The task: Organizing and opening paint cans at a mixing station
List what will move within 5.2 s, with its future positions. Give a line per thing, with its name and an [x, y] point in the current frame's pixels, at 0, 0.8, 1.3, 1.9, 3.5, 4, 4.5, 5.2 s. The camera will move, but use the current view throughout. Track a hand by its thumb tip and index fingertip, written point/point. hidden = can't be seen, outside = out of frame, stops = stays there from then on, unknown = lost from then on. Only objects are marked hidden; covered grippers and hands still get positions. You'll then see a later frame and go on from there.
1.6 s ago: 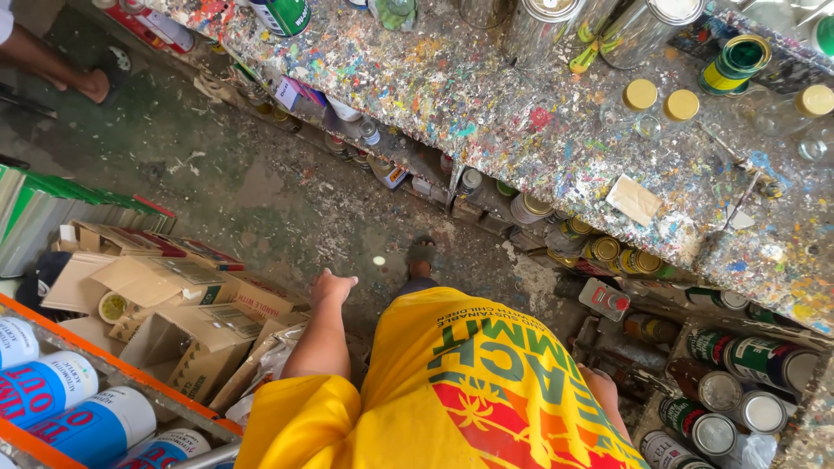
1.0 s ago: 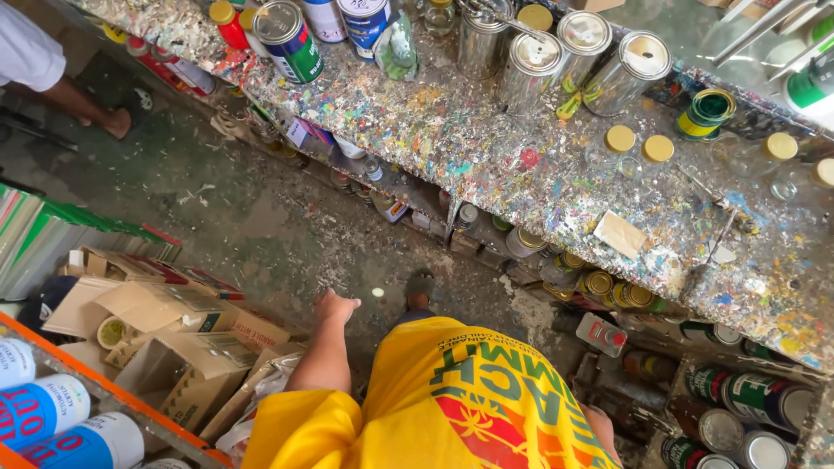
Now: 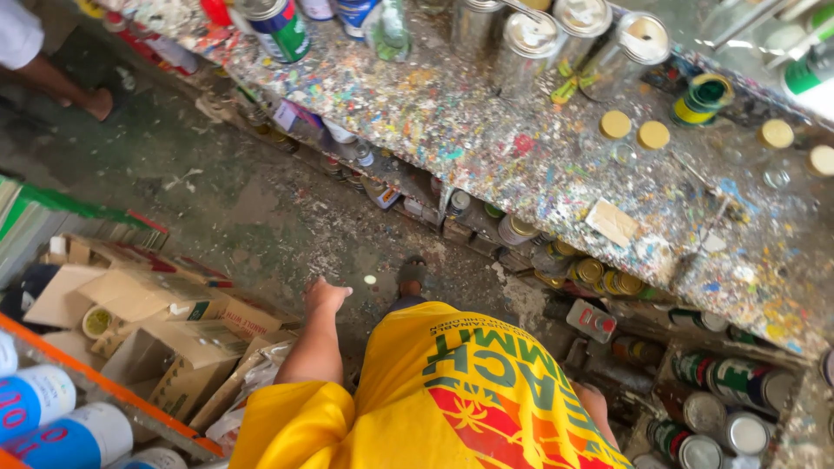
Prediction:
left hand: [352, 289]/[319, 278] [342, 227]/[338, 216] [327, 211]/[317, 199] [321, 193]/[311, 182] [310, 176]/[301, 180] [308, 177]/[298, 178] [310, 179]/[299, 180] [313, 177]/[302, 173]
right hand: [562, 392]/[560, 382] [506, 405]/[519, 415] [463, 374]/[463, 373] [469, 354]/[476, 369] unknown

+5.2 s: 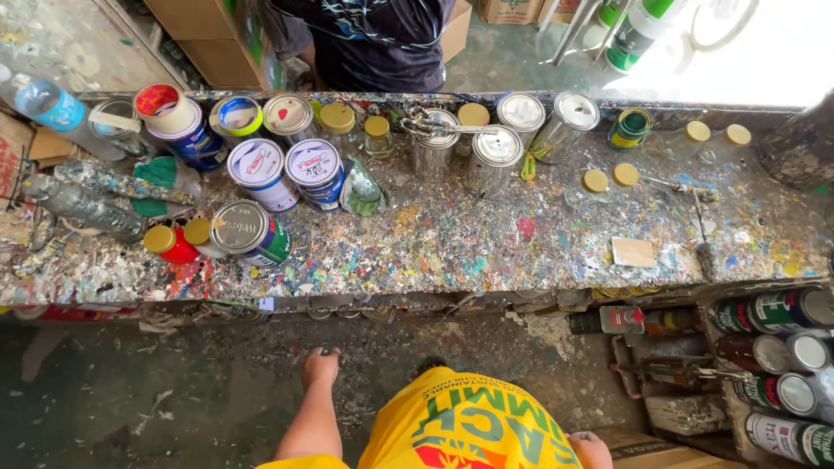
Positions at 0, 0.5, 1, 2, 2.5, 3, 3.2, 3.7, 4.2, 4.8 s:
left hand: [336, 345]/[319, 346] [329, 290]/[295, 277] [351, 303]/[314, 278] [339, 300]/[290, 273] [343, 303]/[299, 276] [346, 303]/[302, 276] [347, 303]/[303, 276] [340, 302]/[291, 276] [336, 295]/[288, 267] [332, 304]/[293, 276]
right hand: [566, 429]/[568, 442] [570, 423]/[566, 429] [563, 419]/[558, 425] [542, 453]/[547, 462] [553, 451]/[553, 460] [555, 442]/[557, 449] [554, 449]/[556, 455] [550, 454]/[554, 460] outside [546, 461]/[553, 463]

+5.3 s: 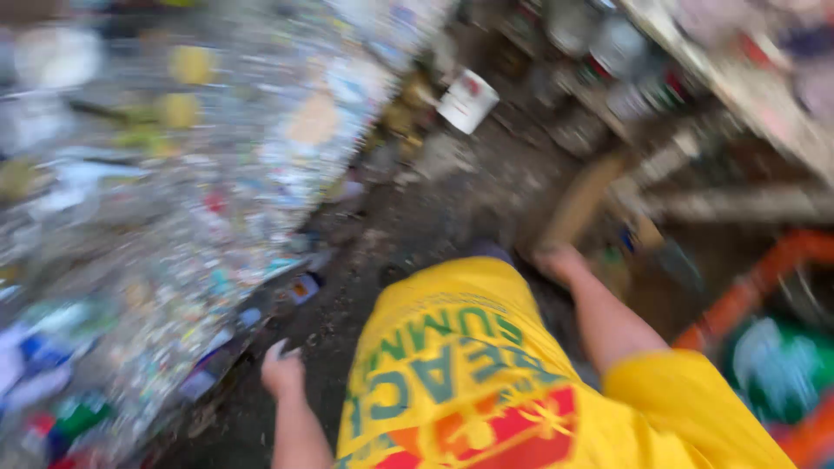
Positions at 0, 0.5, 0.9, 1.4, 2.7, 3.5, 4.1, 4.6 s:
left hand: [298, 346]/[285, 335] [377, 361]/[355, 363] [378, 384]/[364, 392] [350, 368]/[336, 369] [267, 337]/[267, 333] [278, 346]/[272, 347] [264, 356]/[267, 361] [278, 298]/[282, 301]
right hand: [534, 256]/[537, 259] [553, 208]/[555, 208] [556, 219]/[562, 217] [576, 242]/[582, 232] [515, 337]/[523, 337] [507, 345]/[516, 342] [501, 326]/[508, 328] [513, 336]/[527, 336]

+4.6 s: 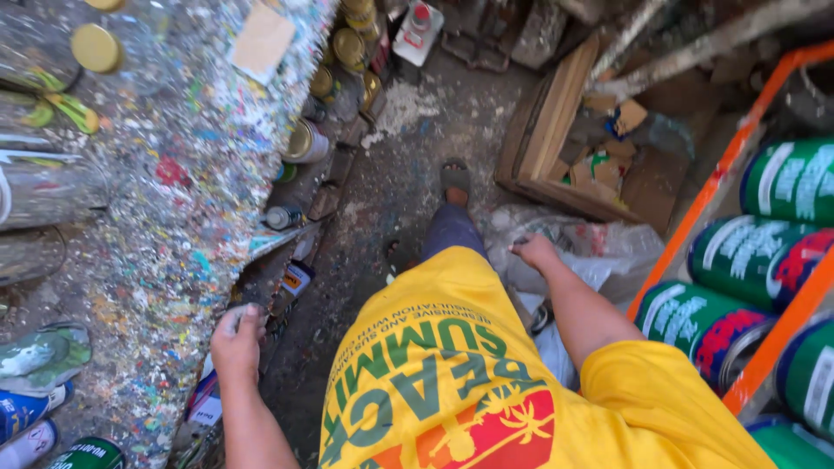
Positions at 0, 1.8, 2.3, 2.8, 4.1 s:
rectangular Do It thinner can: [416, 39] hidden hidden [466, 112] [159, 116]
red screw cap: [421, 13] hidden hidden [460, 80] outside
left hand: [252, 308]/[257, 310] [295, 263]/[267, 284] [299, 256]/[269, 277] [294, 244]/[263, 261] [193, 312]/[199, 314]

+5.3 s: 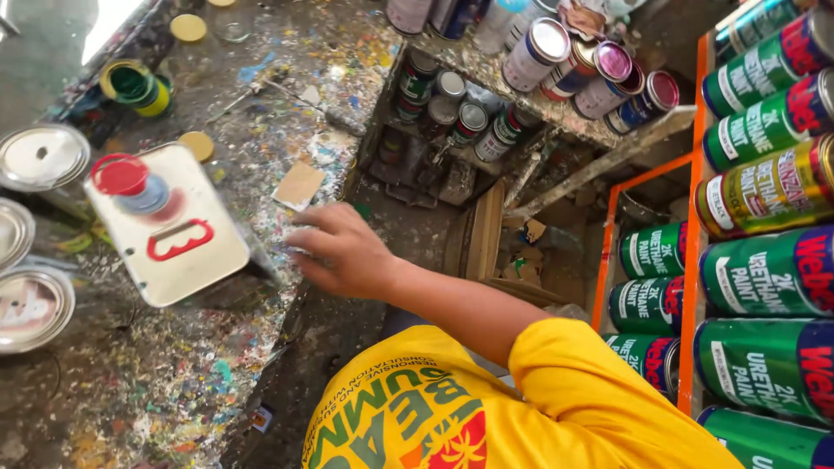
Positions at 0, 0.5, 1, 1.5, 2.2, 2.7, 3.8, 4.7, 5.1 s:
rectangular Do It thinner can: [176, 228] [176, 228] [176, 228] [176, 228] [176, 228] [176, 228] [176, 228] [190, 220] [199, 249]
red screw cap: [120, 175] [120, 175] [120, 175] [105, 172] hidden hidden hidden [115, 188] [149, 219]
right hand: [293, 257]/[284, 241] [511, 354]/[507, 352] [474, 215]/[476, 218] [459, 264]/[462, 268] [415, 189]/[415, 187] [400, 175]/[398, 176] [394, 155]/[397, 159] [387, 170]/[394, 169] [382, 192]/[388, 184]

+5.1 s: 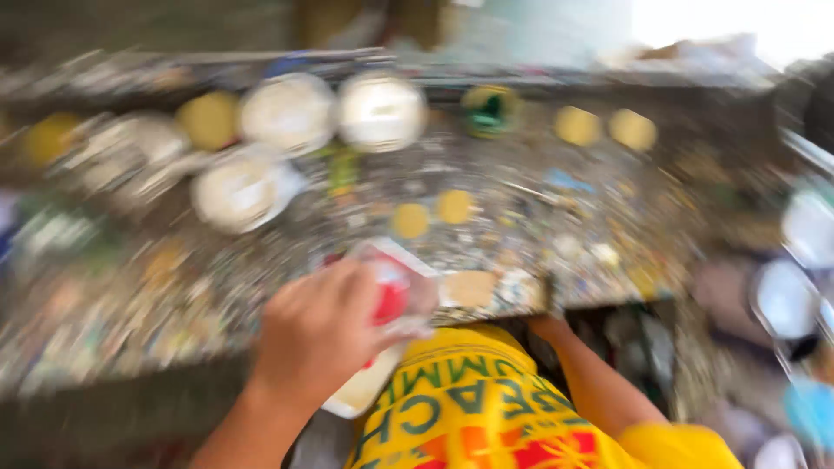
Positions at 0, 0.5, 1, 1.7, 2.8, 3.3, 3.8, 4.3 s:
rectangular Do It thinner can: [380, 332] [366, 307] [354, 287] [380, 307] [374, 329] stops
red screw cap: [386, 297] [370, 301] [358, 305] [411, 326] [280, 254] stops
right hand: [517, 306]/[528, 304] [486, 302]/[488, 317] [493, 326]/[486, 321] [486, 319]/[490, 322] [506, 307]/[513, 311] [473, 313]/[482, 320] [468, 314]/[479, 299] [478, 342]/[475, 339]

